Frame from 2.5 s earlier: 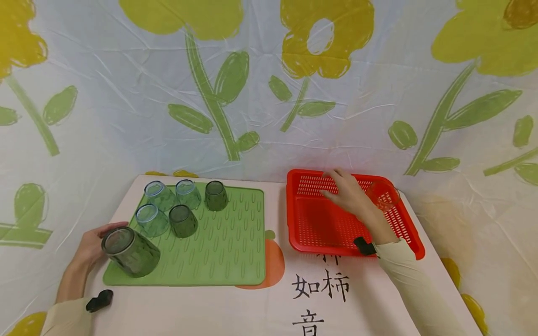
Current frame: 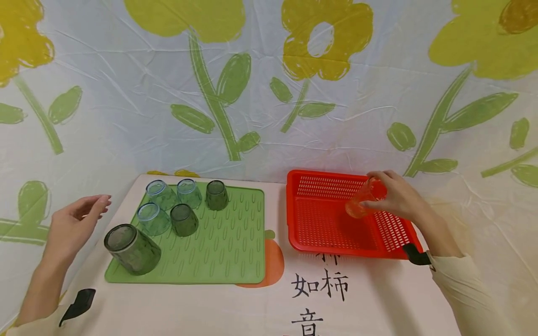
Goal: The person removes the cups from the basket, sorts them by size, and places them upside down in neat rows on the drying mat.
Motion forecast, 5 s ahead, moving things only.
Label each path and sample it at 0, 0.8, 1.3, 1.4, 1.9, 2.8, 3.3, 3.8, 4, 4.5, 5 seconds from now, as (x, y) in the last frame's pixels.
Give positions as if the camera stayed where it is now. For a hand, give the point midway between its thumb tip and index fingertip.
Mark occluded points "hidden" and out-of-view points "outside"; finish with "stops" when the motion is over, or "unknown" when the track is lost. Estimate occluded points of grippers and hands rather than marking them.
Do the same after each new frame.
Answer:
tall amber glass: (366, 198) (343, 195) (326, 198) (320, 199) (296, 209) (275, 215) (268, 219) (257, 226) (249, 230) (239, 231) (231, 226)
left hand: (108, 201) (162, 201) (193, 206) (200, 207) (229, 211) (255, 217) (245, 209) (243, 207) (242, 210) (208, 216) (188, 232)
right hand: (367, 192) (346, 190) (328, 194) (324, 194) (299, 204) (281, 212) (282, 220) (262, 235) (254, 237) (241, 236) (230, 231)

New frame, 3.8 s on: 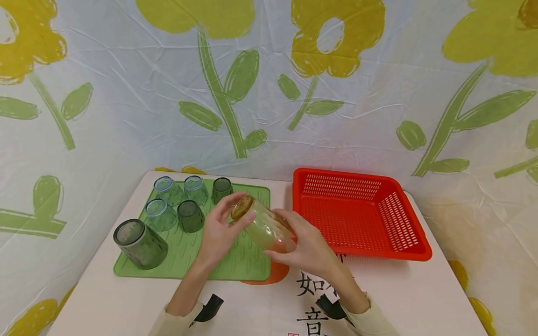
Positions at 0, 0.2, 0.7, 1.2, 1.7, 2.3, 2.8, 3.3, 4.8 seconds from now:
tall amber glass: (264, 224) (256, 228) (246, 229) (237, 223) (225, 225) (208, 230) (193, 237) (186, 239) (184, 242)
left hand: (250, 205) (249, 208) (215, 213) (195, 229) (183, 247) (171, 265) (164, 275) (162, 283) (170, 274)
right hand: (268, 233) (260, 235) (248, 233) (236, 228) (223, 231) (204, 235) (190, 241) (184, 244) (199, 248)

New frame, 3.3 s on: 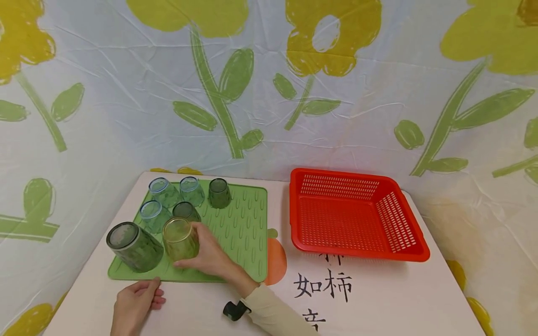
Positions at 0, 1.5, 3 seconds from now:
left hand: (158, 286) (165, 277) unknown
right hand: (179, 246) (194, 251) unknown

